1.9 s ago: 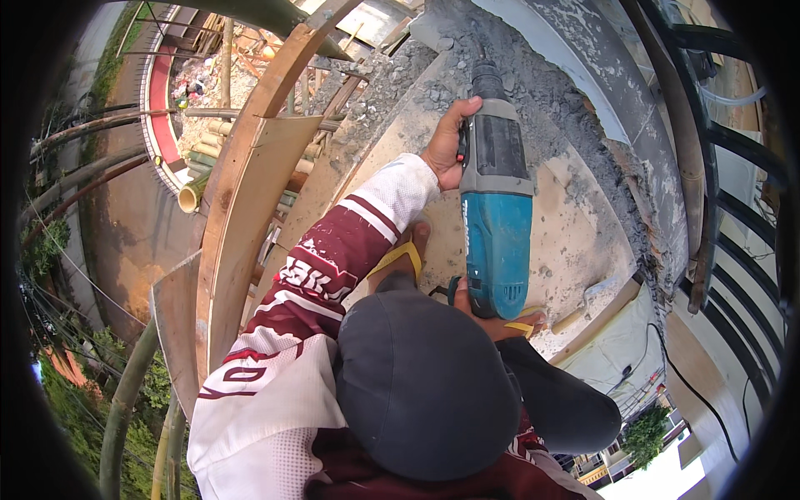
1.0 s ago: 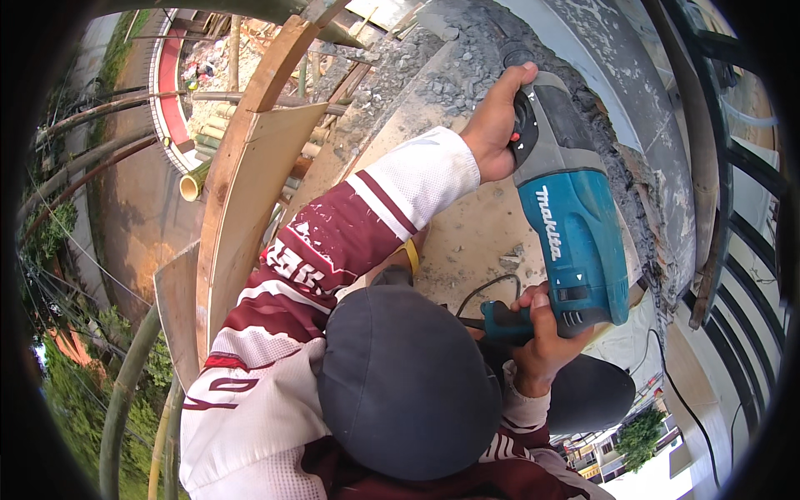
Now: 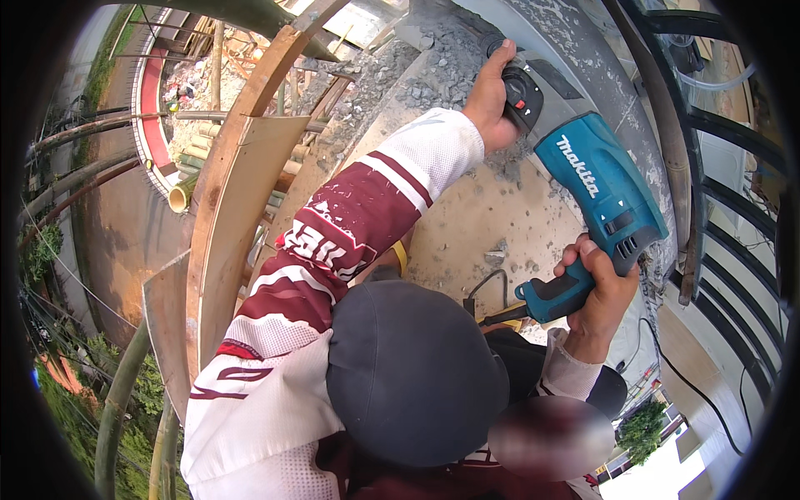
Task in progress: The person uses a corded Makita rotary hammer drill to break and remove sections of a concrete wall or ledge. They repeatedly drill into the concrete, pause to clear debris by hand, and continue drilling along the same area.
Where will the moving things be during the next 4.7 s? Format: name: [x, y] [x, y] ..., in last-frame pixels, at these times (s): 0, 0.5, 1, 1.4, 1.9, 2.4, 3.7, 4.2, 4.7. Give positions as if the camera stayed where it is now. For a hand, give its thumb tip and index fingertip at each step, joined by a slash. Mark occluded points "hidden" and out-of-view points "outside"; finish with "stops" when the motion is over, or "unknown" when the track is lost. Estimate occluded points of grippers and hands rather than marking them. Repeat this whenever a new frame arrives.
teal Makita rotary hammer drill: [569, 140] [526, 206] [513, 203] [525, 194] [507, 105] [535, 230] [539, 191] [533, 241] [571, 196]
left hand: [508, 40]/[540, 60] [494, 90]/[520, 110] [510, 106]/[510, 122] [511, 93]/[517, 111] [456, 30]/[484, 46] [528, 131]/[525, 147] [527, 83]/[542, 105] [548, 156]/[540, 165] [555, 109]/[561, 132]
right hand: [585, 243]/[589, 225] [510, 298]/[530, 266] [505, 263]/[498, 255] [521, 257]/[513, 254] [527, 188]/[524, 186] [549, 292]/[514, 275] [547, 269]/[539, 259] [538, 298]/[511, 280] [593, 252]/[569, 248]

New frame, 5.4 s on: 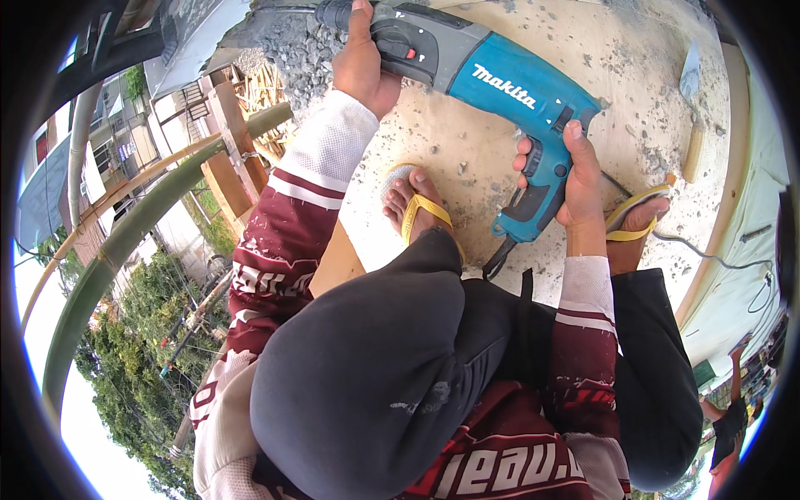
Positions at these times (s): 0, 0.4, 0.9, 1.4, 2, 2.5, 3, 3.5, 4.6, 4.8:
teal Makita rotary hammer drill: [479, 65] [433, 38] [412, 1] outside [405, 88] [472, 54] [325, 67] [478, 61] [472, 9] [455, 16]
left hand: [363, 3]/[399, 7] outside outside outside [290, 56]/[330, 33] [357, 21]/[401, 7] [267, 71]/[300, 42] [346, 19]/outside outside [343, 2]/outside
right hand: [571, 115]/[534, 120] [521, 71]/[507, 87] [505, 0]/[513, 36] outside/[514, 20] [472, 149]/[475, 131] [567, 110]/[561, 115] [358, 85]/[389, 75] [576, 174]/[579, 131] [579, 39]/[559, 65] [555, 38]/[537, 69]

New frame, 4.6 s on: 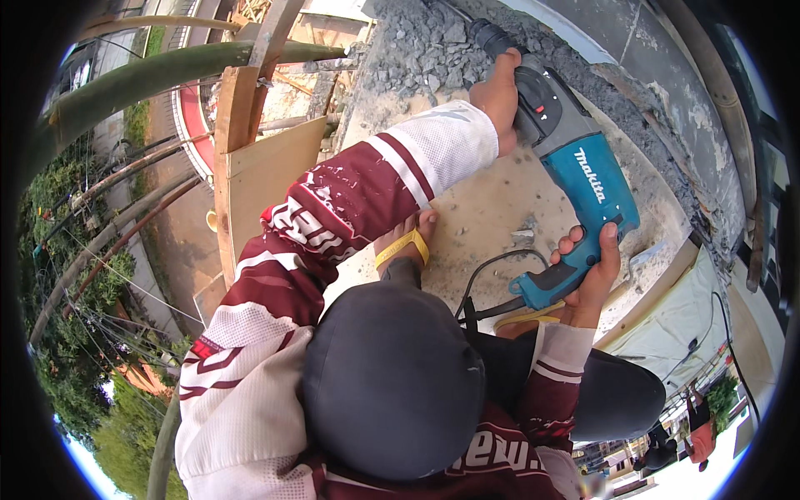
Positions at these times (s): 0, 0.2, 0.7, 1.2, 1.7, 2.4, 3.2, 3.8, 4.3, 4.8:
teal Makita rotary hammer drill: [575, 150] [564, 147] [536, 135] [564, 115] [486, 60] [542, 198] [505, 153] [558, 129] [565, 105] [553, 92]
left hand: [512, 54]/[528, 70] [502, 47]/[518, 62] [476, 36]/[498, 48] [497, 24]/[507, 43] outside/[432, 0] [496, 75]/[530, 90] [459, 30]/[494, 49] [496, 23]/[518, 38] [493, 10]/[509, 26] [481, 2]/[501, 19]
right hand: [614, 225]/[585, 217] [606, 219]/[575, 214] [570, 216]/[545, 209] [615, 187]/[584, 187] [538, 120]/[525, 124] [538, 299]/[550, 261] [496, 248]/[522, 235] [586, 218]/[576, 211] [609, 187]/[589, 186] [598, 173]/[579, 173]

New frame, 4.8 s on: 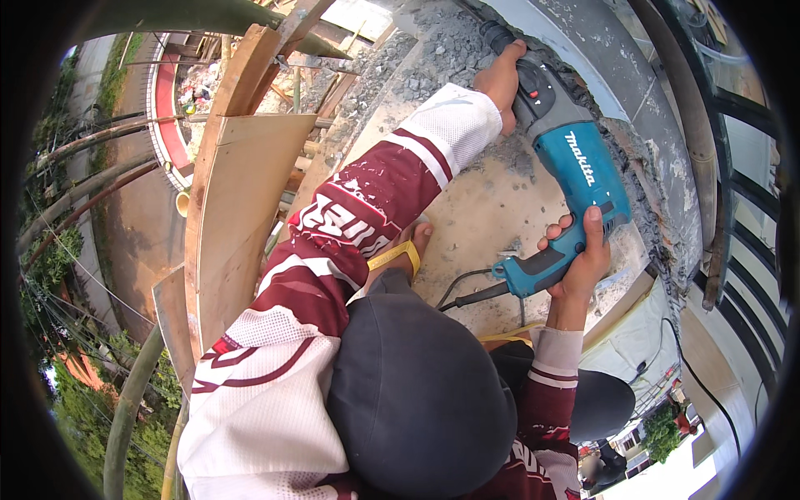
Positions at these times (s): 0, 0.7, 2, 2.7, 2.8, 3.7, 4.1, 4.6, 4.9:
teal Makita rotary hammer drill: [565, 137] [559, 131] [587, 185] [563, 176] [564, 174] [577, 264] [572, 209] [578, 182] [561, 220]
left hand: [521, 46]/[527, 64] [546, 76]/[539, 84] [552, 110]/[575, 120] [543, 114]/[545, 121] [542, 105]/[547, 114] [568, 190]/[581, 200] [559, 132]/[565, 146] [554, 93]/[556, 106] [556, 131]/[551, 139]
right hand: [596, 210]/[575, 209] [589, 194]/[568, 197] [601, 277]/[616, 268] [580, 249]/[571, 248] [580, 248]/[574, 247] [553, 345]/[579, 323] [560, 286]/[561, 279] [575, 262]/[571, 251] [550, 288]/[550, 269]

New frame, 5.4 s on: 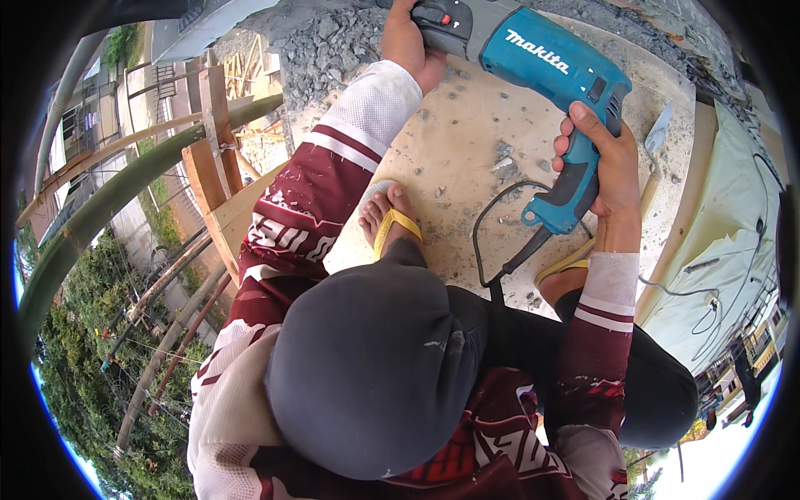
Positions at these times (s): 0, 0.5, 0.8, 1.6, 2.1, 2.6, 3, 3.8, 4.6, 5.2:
teal Makita rotary hammer drill: [510, 40] [507, 27] [500, 30] [484, 108] [476, 68] [336, 59] [468, 108] [423, 70] [461, 37] [480, 12]
left hand: outside outside outside [389, 18]/[419, 28] [376, 3]/[403, 6] [267, 33]/[297, 24] [370, 40]/[393, 42] [334, 8]/[373, 0] outside outside
right hand: [571, 101]/[570, 109] [578, 80]/[577, 87] [570, 84]/[569, 92] [549, 180]/[521, 166] [539, 116]/[525, 123] [373, 106]/[409, 92] [549, 156]/[500, 157] [488, 148]/[477, 149] [560, 94]/[532, 101] [586, 56]/[558, 72]

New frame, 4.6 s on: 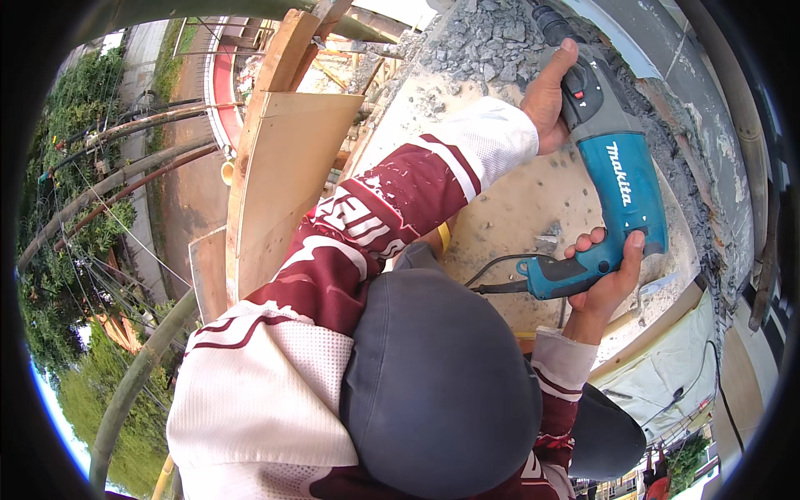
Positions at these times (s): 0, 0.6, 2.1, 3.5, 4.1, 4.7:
teal Makita rotary hammer drill: [612, 145] [633, 139] [569, 153] [586, 107] [571, 93] [591, 214]
left hand: [574, 42]/[593, 61] [613, 67]/[611, 71] [564, 76]/[565, 86] [560, 37]/[552, 49] [545, 26]/[534, 40] [585, 139]/[568, 142]
right hand: [640, 233]/[612, 218] [669, 222]/[639, 211] [589, 242]/[555, 223] [631, 182]/[592, 178] [618, 157]/[579, 158] [604, 295]/[576, 273]

